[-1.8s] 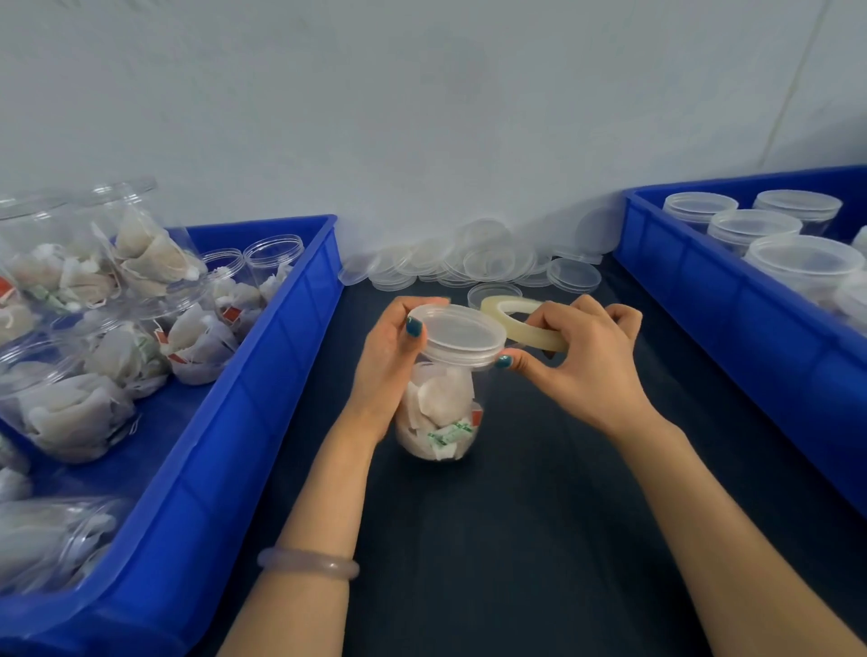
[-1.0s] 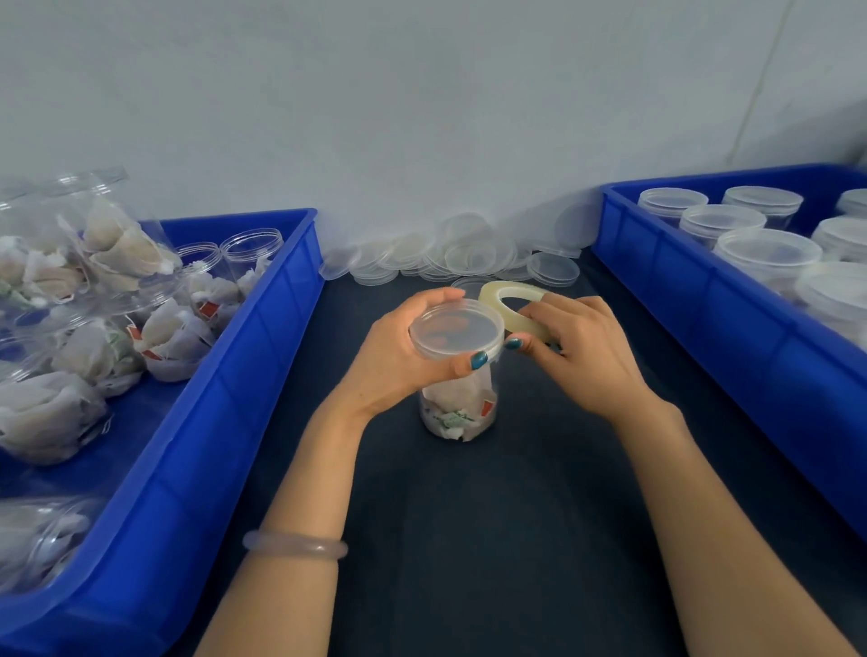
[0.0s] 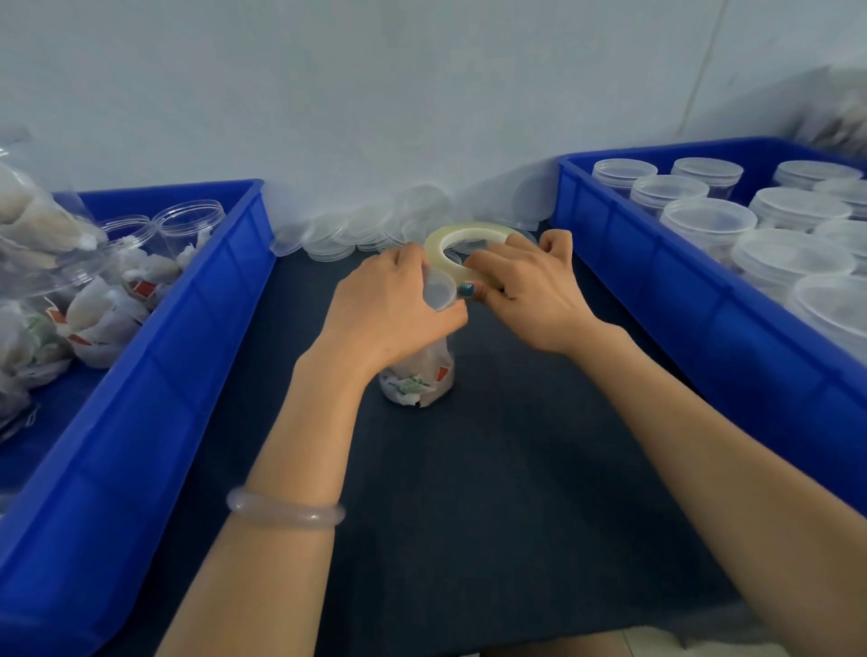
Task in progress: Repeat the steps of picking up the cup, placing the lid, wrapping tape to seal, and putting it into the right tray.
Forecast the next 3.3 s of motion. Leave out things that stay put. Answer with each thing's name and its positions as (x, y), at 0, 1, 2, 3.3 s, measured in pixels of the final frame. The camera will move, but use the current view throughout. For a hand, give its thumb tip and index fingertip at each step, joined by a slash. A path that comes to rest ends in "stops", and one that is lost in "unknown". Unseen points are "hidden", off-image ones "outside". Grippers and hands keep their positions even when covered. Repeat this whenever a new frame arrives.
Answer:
clear lidded cup of tea bags: (417, 345) (436, 360) (428, 343) (737, 175)
roll of clear tape: (477, 256) (509, 262) (510, 327) (510, 327)
left hand: (461, 299)/(422, 267) (485, 317)/(450, 282) (365, 276)/(416, 279) (449, 336)/(465, 323)
right hand: (467, 274)/(479, 279) (484, 293)/(497, 282) (401, 377)/(447, 270) (727, 125)/(837, 130)

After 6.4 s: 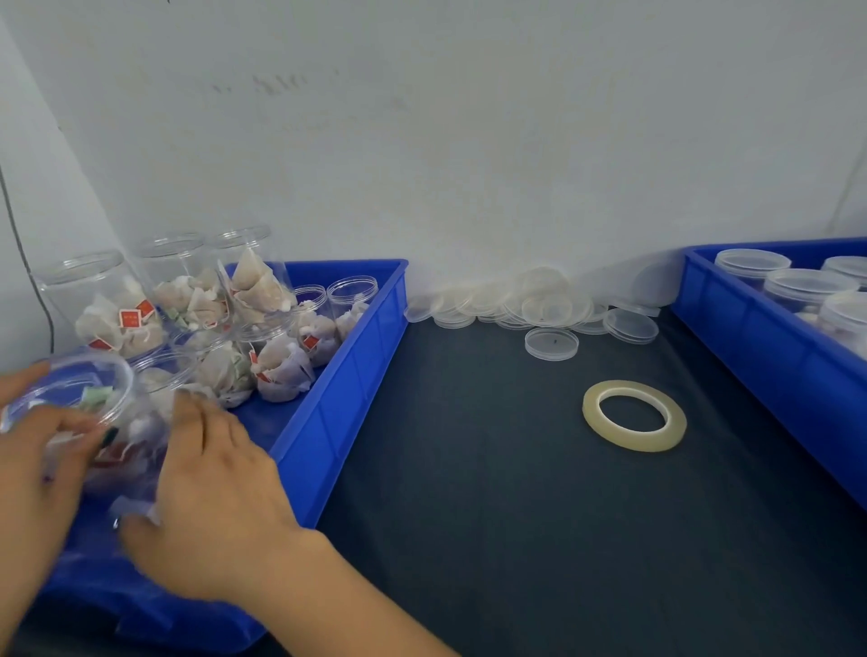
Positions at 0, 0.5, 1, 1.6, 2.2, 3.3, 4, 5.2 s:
roll of clear tape: (634, 415) (634, 415) (634, 415) (634, 415) (634, 415) (634, 415) (634, 415) (620, 346)
clear cup of tea bags: (88, 427) (342, 411) (523, 400) (523, 399) (536, 405) (554, 432) (541, 427) (560, 404)
translucent plastic lid: (551, 344) (551, 344) (551, 344) (548, 364) (534, 370) (538, 366) (521, 377) (559, 363)

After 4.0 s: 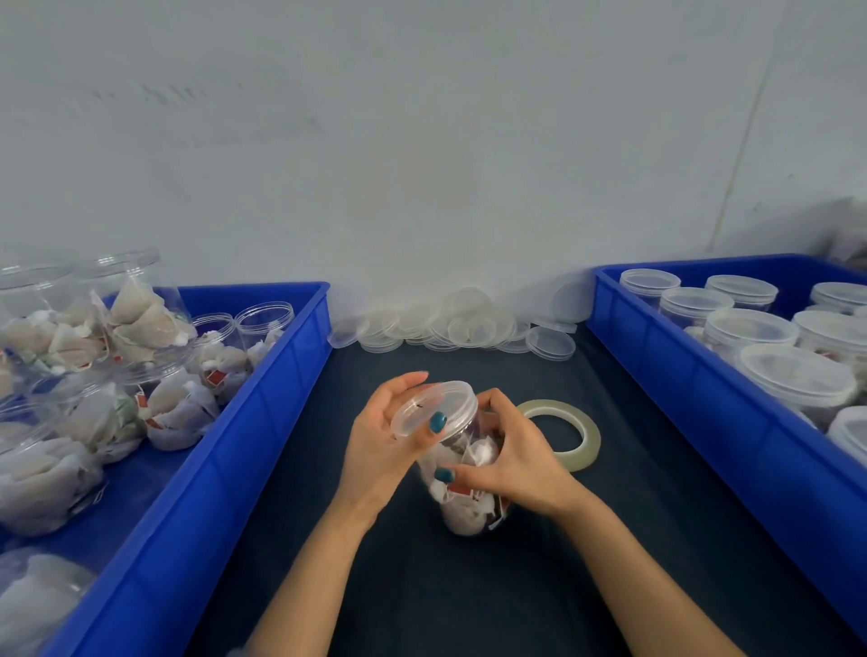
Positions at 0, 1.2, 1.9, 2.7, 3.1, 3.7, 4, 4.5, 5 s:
roll of clear tape: (554, 435) (528, 373) (502, 389) (507, 376) (566, 362) (562, 379) (559, 379) (555, 379) (550, 370)
clear cup of tea bags: (455, 463) (474, 437) stops
translucent plastic lid: (435, 410) (472, 393) stops
left hand: (448, 420)/(428, 372) (474, 421)/(458, 364) (459, 410)/(452, 409) (473, 417)/(462, 421) (445, 407)/(434, 423) (429, 435)/(410, 450) (423, 429)/(408, 444) (432, 410)/(409, 394) (493, 445)/(461, 380)
right hand: (435, 476)/(458, 416) (531, 400)/(525, 383) (491, 431)/(490, 403) (505, 420)/(494, 391) (561, 394)/(574, 397) (543, 396)/(570, 414) (537, 395)/(565, 411) (534, 395)/(557, 408) (536, 397)/(546, 404)

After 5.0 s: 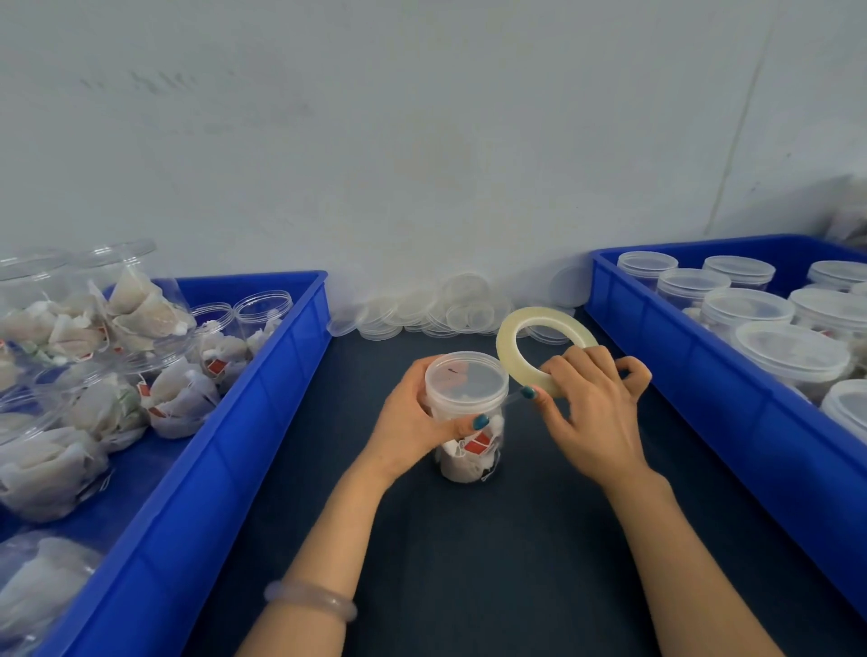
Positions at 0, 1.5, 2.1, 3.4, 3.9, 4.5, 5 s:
roll of clear tape: (547, 351) (535, 367) (551, 354) (524, 356) (522, 365) (534, 341) (542, 339)
clear cup of tea bags: (467, 421) (467, 434) (455, 429) (464, 447) (472, 440) stops
translucent plastic lid: (466, 378) (467, 393) (455, 387) (464, 402) (473, 394) (478, 390) (481, 385)
left hand: (491, 425)/(459, 363) (495, 447)/(454, 350) (460, 433)/(439, 367) (466, 439)/(461, 383) (526, 439)/(464, 376) (508, 400)/(481, 370) (509, 398)/(480, 370)
right hand: (533, 378)/(543, 386) (511, 386)/(538, 395) (538, 378)/(552, 386) (516, 386)/(528, 398) (520, 382)/(514, 391) (531, 377)/(519, 378) (527, 355)/(528, 368)

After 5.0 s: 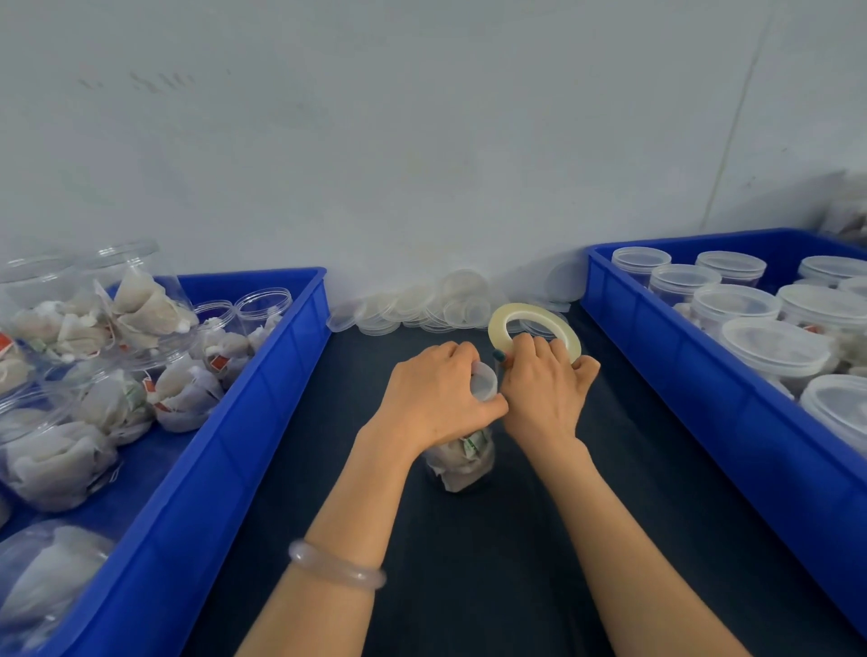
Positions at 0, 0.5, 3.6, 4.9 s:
roll of clear tape: (534, 335) (527, 331) (518, 426) (518, 426)
clear cup of tea bags: (461, 432) (468, 450) outside hidden
translucent plastic lid: (473, 381) (482, 403) outside hidden
left hand: (500, 393)/(473, 365) (515, 416)/(490, 384) (465, 440)/(475, 441) (434, 480)/(441, 464)
right hand: (519, 350)/(520, 363) (518, 342)/(523, 370) (813, 299)/outside (524, 366)/(514, 332)

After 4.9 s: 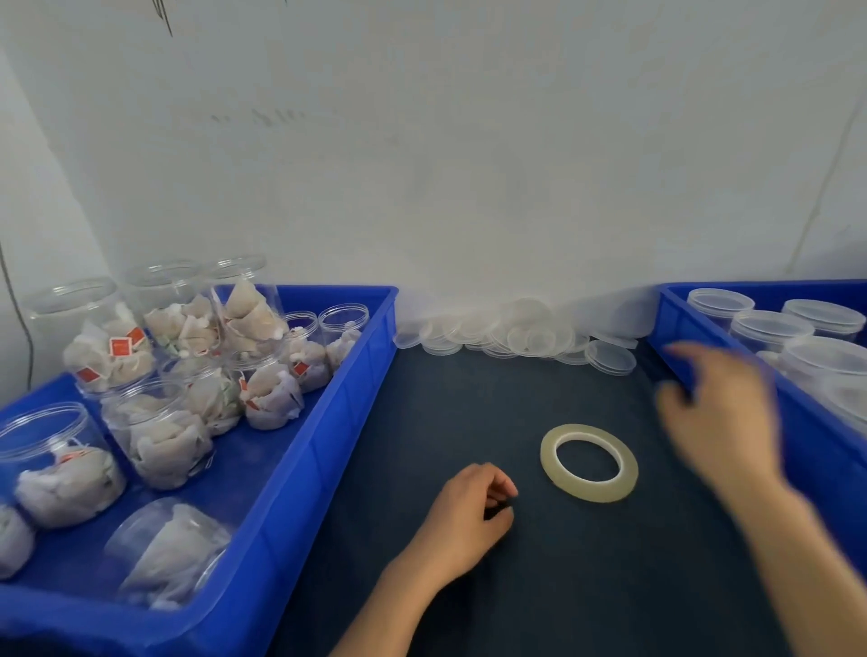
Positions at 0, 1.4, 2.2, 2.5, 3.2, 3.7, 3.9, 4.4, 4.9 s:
clear cup of tea bags: (92, 339) (88, 343) (434, 413) (485, 433) (513, 422) (514, 423) stops
translucent plastic lid: (610, 356) (610, 356) (610, 356) (610, 356) (610, 354) (604, 364) (597, 374) (590, 386) (512, 389)
left hand: (507, 506)/(514, 491) (81, 354)/(64, 337) (449, 423)/(442, 409) (521, 442)/(472, 365) (546, 425)/(501, 368) (549, 429)/(503, 369) (549, 431)/(505, 371) (550, 432)/(506, 371) (551, 424)/(500, 365)
right hand: (604, 404)/(595, 369) (122, 443)/(167, 357) (404, 451)/(467, 373) (453, 471)/(502, 393) (591, 385)/(609, 352) (579, 394)/(602, 358) (582, 394)/(593, 373) (581, 400)/(586, 372) (497, 412)/(486, 376)

